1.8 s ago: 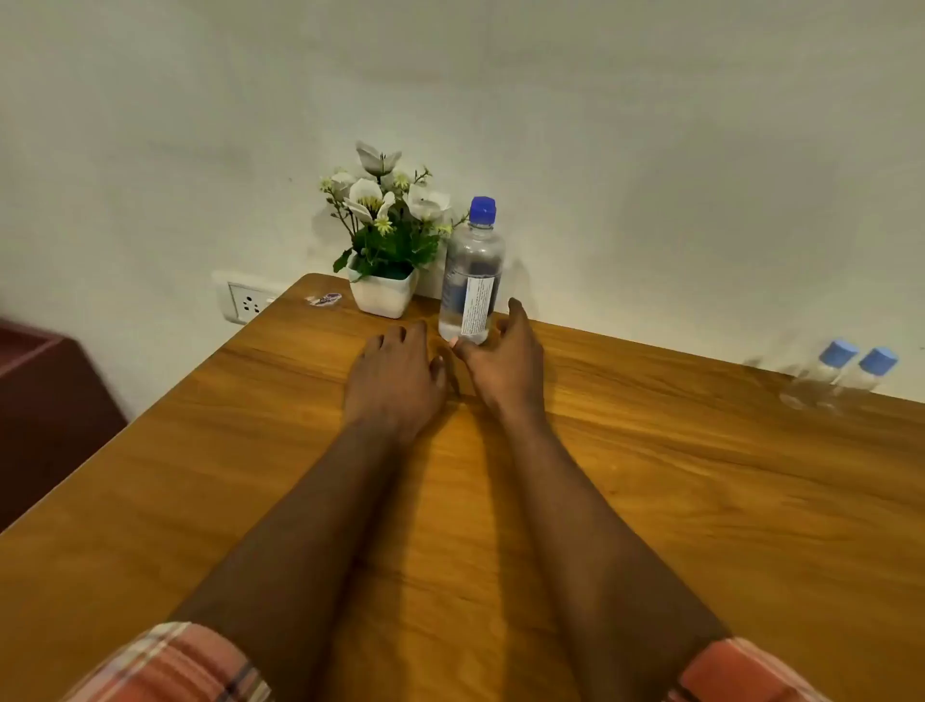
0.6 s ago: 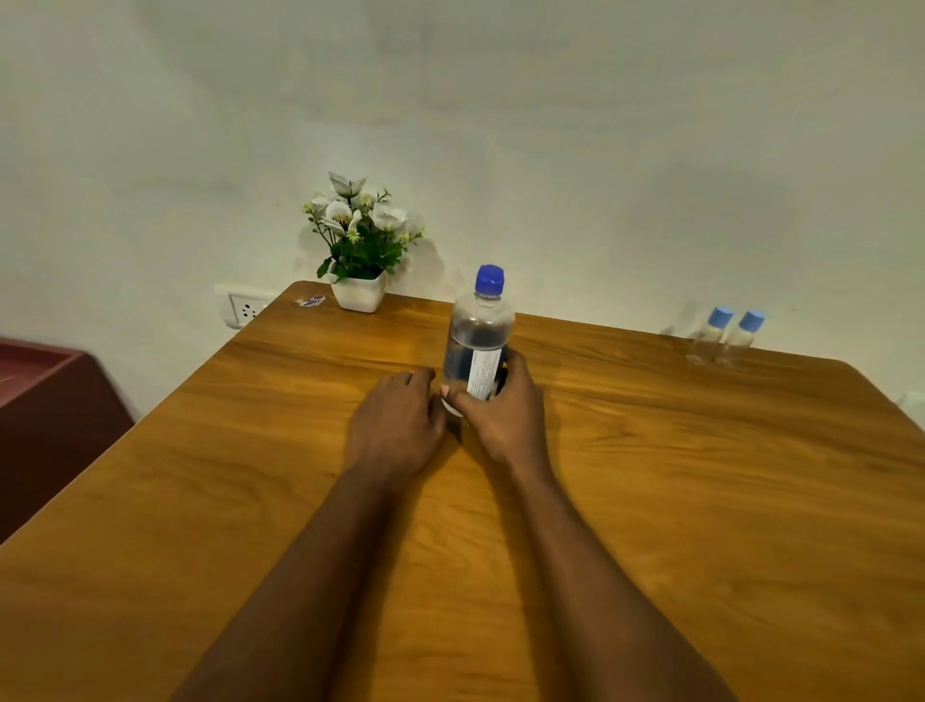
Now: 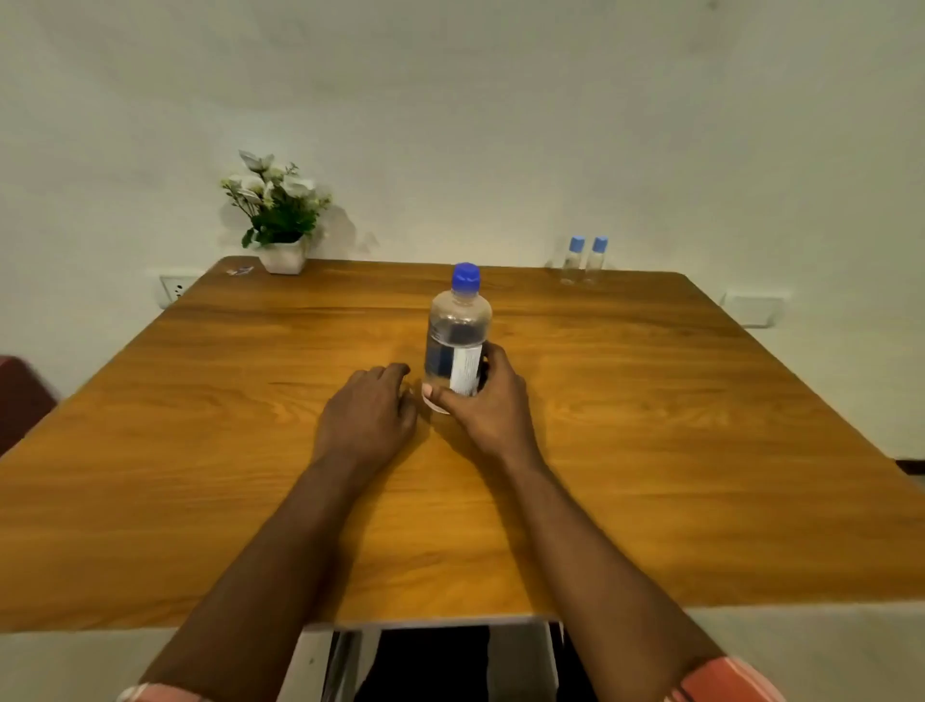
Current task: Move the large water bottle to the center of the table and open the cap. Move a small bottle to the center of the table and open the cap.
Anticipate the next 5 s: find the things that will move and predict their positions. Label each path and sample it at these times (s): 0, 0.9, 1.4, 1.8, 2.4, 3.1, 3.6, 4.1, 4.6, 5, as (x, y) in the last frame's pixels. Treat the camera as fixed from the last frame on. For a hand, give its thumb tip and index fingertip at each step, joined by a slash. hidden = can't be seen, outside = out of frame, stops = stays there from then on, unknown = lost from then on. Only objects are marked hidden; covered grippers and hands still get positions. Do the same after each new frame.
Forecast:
dark blue bottle cap: (465, 276) (466, 294) (467, 301) (468, 300) (470, 299) (486, 290) (505, 370) (496, 402) stops
left hand: (411, 389)/(406, 364) (437, 379)/(422, 349) (473, 396)/(429, 342) (471, 394)/(430, 342) (471, 395)/(429, 340) (481, 400)/(430, 343) (477, 397)/(431, 344) (475, 410)/(416, 344) (526, 477)/(516, 431) (607, 404)/(600, 369)
right hand: (421, 388)/(468, 341) (487, 317)/(506, 297) (447, 290)/(458, 278) (421, 288)/(446, 268) (421, 292)/(449, 277) (486, 302)/(471, 269) (501, 386)/(505, 353) (490, 413)/(501, 384) (539, 416)/(552, 373) (621, 383)/(630, 359)

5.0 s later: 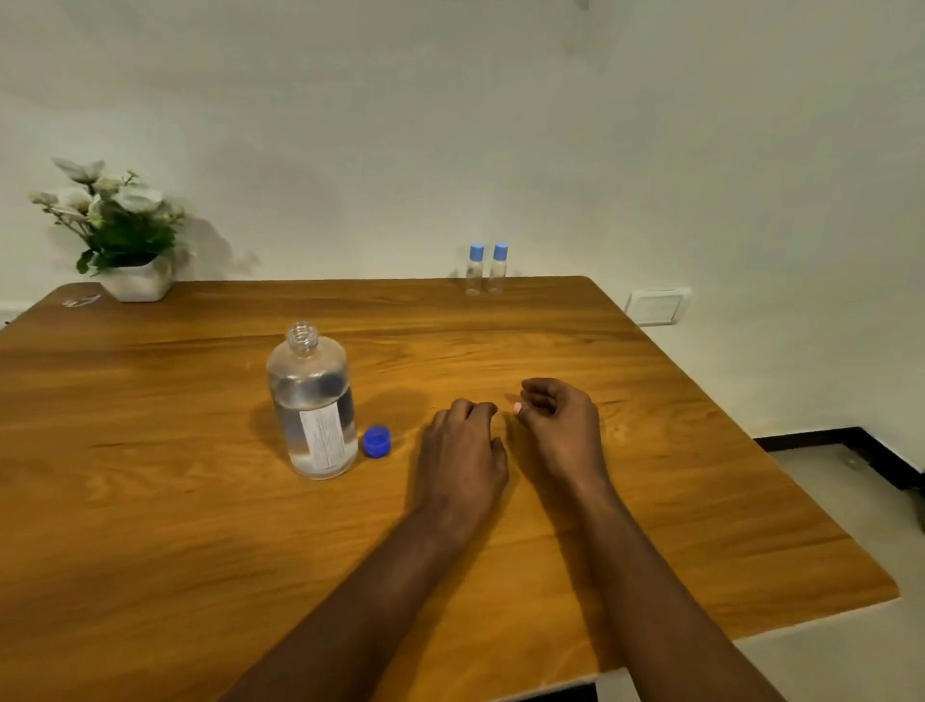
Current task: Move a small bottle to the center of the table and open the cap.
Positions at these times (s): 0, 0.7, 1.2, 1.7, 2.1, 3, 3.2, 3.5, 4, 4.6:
small clear bottle: (497, 276) (497, 276) (497, 275) (493, 279) (497, 278) (513, 377) (496, 421) (472, 463) (459, 476) (454, 471)
light blue small bottle cap: (500, 252) (500, 252) (500, 252) (490, 257) (497, 255) (519, 348) (506, 391) (481, 425) (463, 437) (491, 460)
left hand: (500, 431)/(493, 393) (506, 319)/(489, 316) (498, 300)/(486, 303) (497, 304)/(485, 308) (494, 305)/(484, 310) (494, 400)/(483, 387) (480, 447)/(469, 418) (467, 486)/(461, 444) (467, 504)/(456, 457) (439, 489)/(447, 437)
right hand: (517, 404)/(526, 377) (516, 304)/(529, 291) (490, 288)/(511, 268) (485, 295)/(513, 265) (487, 284)/(496, 285) (489, 388)/(505, 391) (474, 432)/(494, 434) (455, 478)/(465, 467) (442, 489)/(442, 472) (510, 429)/(495, 454)

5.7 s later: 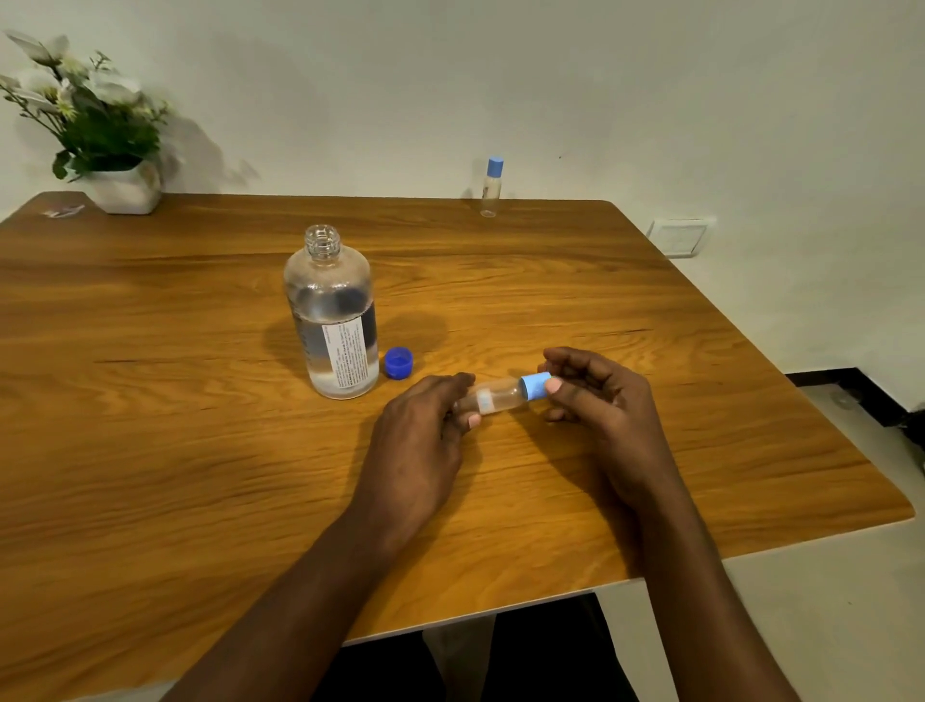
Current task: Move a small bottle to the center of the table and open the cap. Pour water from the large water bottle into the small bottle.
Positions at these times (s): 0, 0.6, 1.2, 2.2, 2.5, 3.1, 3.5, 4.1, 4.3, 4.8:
large clear water bottle: (334, 317) (334, 317) (334, 317) (334, 317) (334, 317) (334, 317) (334, 317) (346, 320) (370, 318) (442, 326)
small clear bottle: (491, 400) (493, 398) (494, 401) (482, 382) (480, 378) (346, 430) (278, 408) (282, 407) (283, 407) (308, 414)
light blue small bottle cap: (536, 386) (540, 388) (540, 393) (553, 377) (544, 382) (535, 384) stops
left hand: (472, 406)/(477, 363) (471, 407)/(477, 363) (471, 408)/(479, 364) (484, 407)/(469, 372) (484, 408)/(469, 350) (366, 458)/(340, 418) (296, 436)/(267, 394) (297, 439)/(271, 392) (296, 439)/(273, 391) (316, 450)/(301, 397)
right hand: (549, 379)/(545, 356) (560, 349)/(540, 376) (540, 357)/(528, 395) (543, 388)/(553, 351) (532, 396)/(561, 335) (439, 407)/(440, 384) (354, 374)/(394, 302) (295, 344)/(354, 265) (321, 345)/(384, 261) (398, 357)/(464, 270)

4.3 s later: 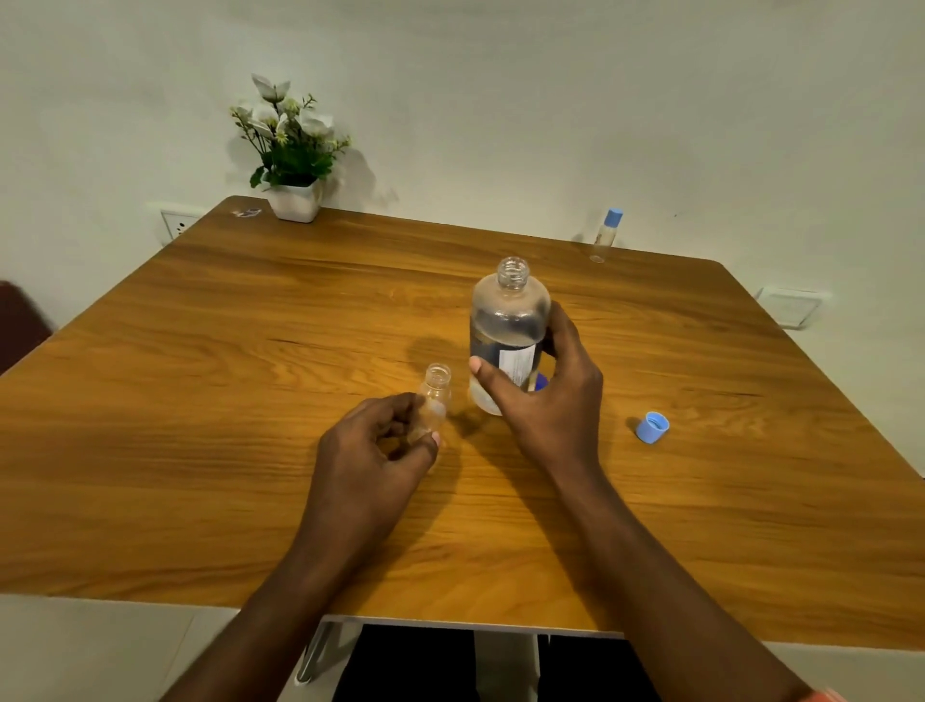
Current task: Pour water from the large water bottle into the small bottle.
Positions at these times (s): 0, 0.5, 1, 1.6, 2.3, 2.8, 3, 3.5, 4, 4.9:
large clear water bottle: (507, 340) (573, 358) (545, 369) (533, 377) (542, 371) (545, 367) stops
small clear bottle: (431, 404) (450, 414) (448, 406) (445, 410) (446, 416) stops
left hand: (438, 434)/(424, 389) (453, 447)/(446, 399) (451, 441)/(447, 394) (450, 441)/(446, 388) (447, 446)/(448, 387) (450, 446)/(451, 390) (451, 447)/(451, 390) (451, 448)/(452, 391) stops
right hand: (473, 356)/(535, 293) (537, 378)/(607, 311) (522, 399)/(573, 318) (524, 408)/(551, 328) (545, 398)/(557, 325) (550, 392)/(559, 321) (550, 390)/(560, 319) (554, 382)/(560, 318) stops

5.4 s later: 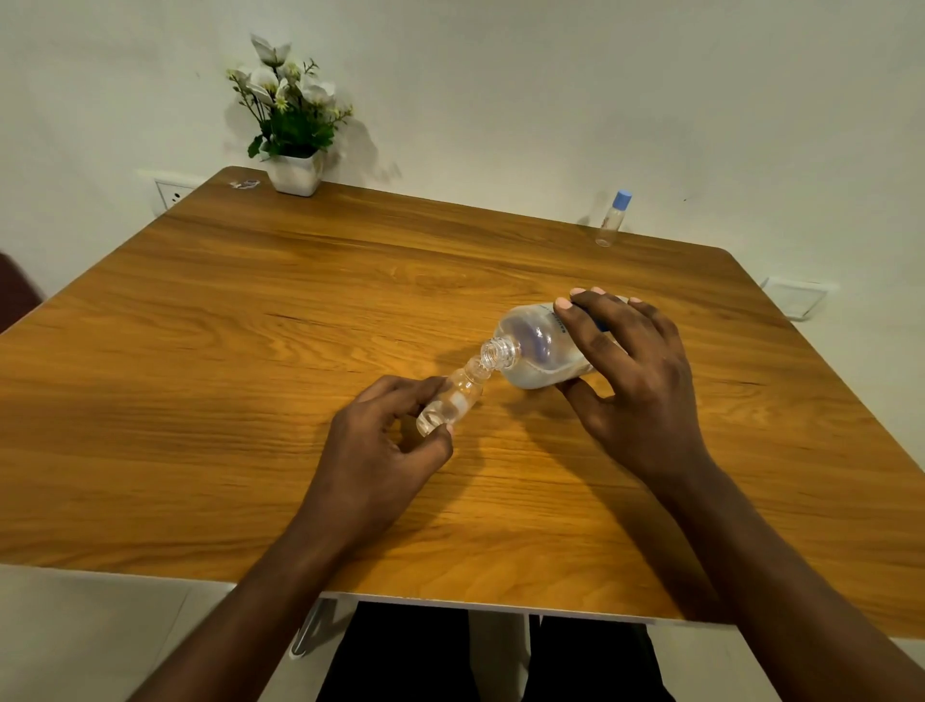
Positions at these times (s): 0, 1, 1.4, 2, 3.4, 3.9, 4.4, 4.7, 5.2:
right hand: (558, 362)/(567, 296) (559, 362)/(568, 294) (558, 362)/(568, 295) (560, 361)/(568, 293) (556, 362)/(565, 292) (555, 360)/(564, 294) (553, 361)/(564, 292) (550, 366)/(560, 297) (530, 374)/(563, 293)

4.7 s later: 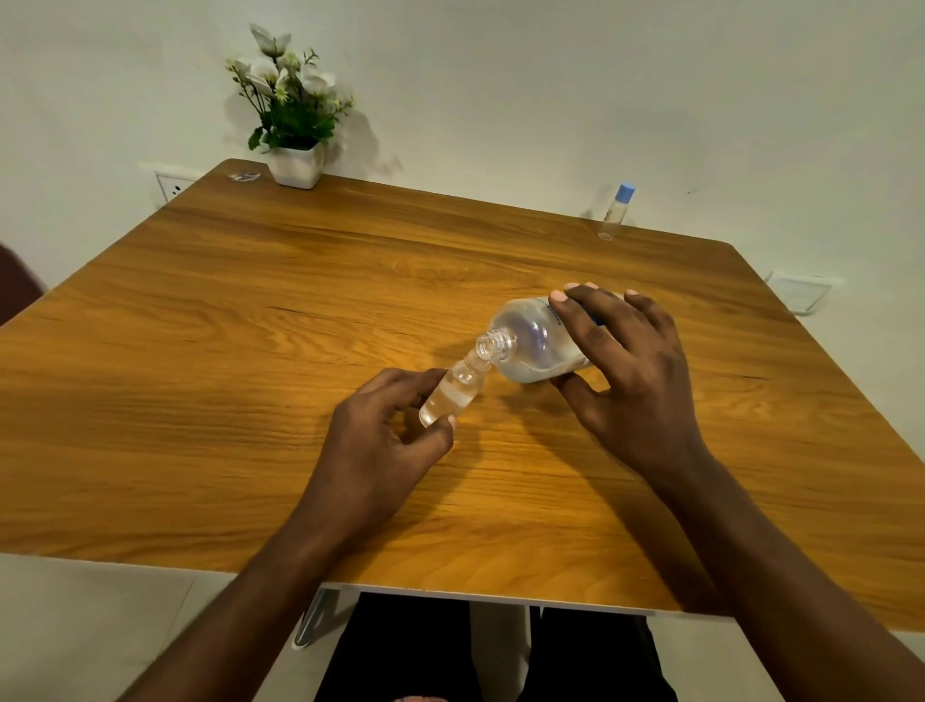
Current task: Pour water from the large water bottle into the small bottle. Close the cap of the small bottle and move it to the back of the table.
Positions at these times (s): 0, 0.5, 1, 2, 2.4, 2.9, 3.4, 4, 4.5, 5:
large clear water bottle: (545, 339) (543, 332) (489, 288) (446, 283) stops
small clear bottle: (455, 389) (453, 384) (446, 391) (450, 396) (477, 402) (565, 403) (583, 404) stops
light blue small bottle cap: hidden hidden (662, 405) (662, 405) (662, 405) (660, 405) (661, 389) (625, 368) (618, 368) (616, 373)
left hand: (451, 422)/(458, 370) (454, 416)/(455, 365) (456, 421)/(449, 371) (460, 425)/(458, 381) (485, 431)/(485, 387) (570, 432)/(574, 389) (584, 432)/(596, 391) (579, 433)/(604, 394) (583, 431)/(605, 394) (583, 432)/(601, 402)
right hand: (552, 359)/(563, 289) (532, 367)/(565, 285) (458, 311)/(518, 235) (414, 310)/(478, 244) (566, 381)/(605, 326) (645, 408)/(693, 371) (644, 389)/(659, 373) (633, 382)/(619, 341) (631, 375)/(611, 335) (635, 347)/(625, 322)

